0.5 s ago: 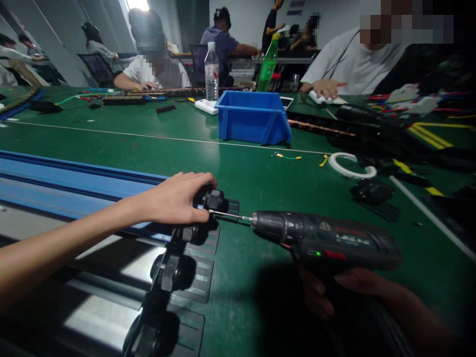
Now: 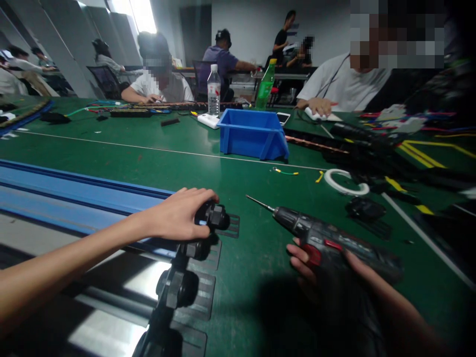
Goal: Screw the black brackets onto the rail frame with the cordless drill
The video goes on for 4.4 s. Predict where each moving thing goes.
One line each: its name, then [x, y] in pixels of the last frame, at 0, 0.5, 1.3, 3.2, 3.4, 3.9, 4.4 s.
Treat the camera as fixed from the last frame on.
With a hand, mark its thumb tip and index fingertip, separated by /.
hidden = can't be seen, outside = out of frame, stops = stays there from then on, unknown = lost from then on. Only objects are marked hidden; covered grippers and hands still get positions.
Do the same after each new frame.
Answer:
black cordless drill: [333, 253] [324, 240] [317, 232] stops
left hand: [207, 228]/[217, 205] [207, 214]/[212, 193] [153, 213]/[151, 220] [151, 215]/[148, 213] stops
right hand: [336, 250]/[312, 247] [328, 256]/[324, 266] [216, 231]/[215, 212] [198, 223]/[200, 215] [198, 223]/[200, 213] stops

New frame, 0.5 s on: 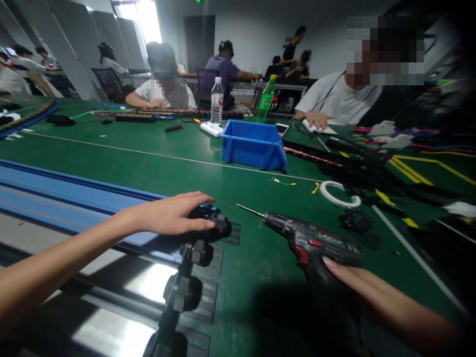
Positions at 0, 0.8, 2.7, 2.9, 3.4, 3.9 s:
black cordless drill: [320, 250] [314, 242] stops
left hand: [213, 223]/[217, 202] [161, 220]/[158, 226] [159, 222]/[154, 219] stops
right hand: [324, 266]/[320, 275] [220, 239]/[220, 221] [203, 231]/[205, 222] [203, 230]/[204, 221] stops

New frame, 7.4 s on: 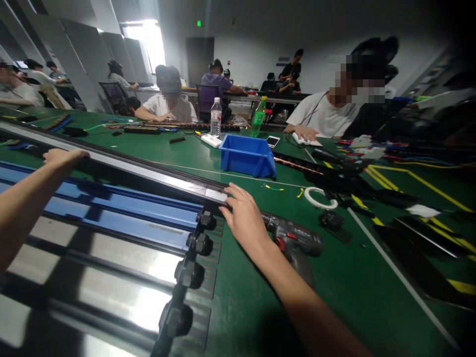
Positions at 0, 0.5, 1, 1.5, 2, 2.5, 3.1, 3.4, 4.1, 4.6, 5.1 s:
long silver rail with black edges: [119, 165] [119, 176] [126, 178] [132, 179] stops
right hand: [224, 208]/[222, 206] [215, 208]/[219, 206] [214, 209]/[216, 207] [197, 230]/[205, 214] [219, 202]/[218, 205] [209, 220]/[214, 221] [203, 228]/[207, 219] [204, 227]/[207, 220] [207, 229]/[204, 214] [205, 230]/[205, 215] [205, 230]/[207, 217]

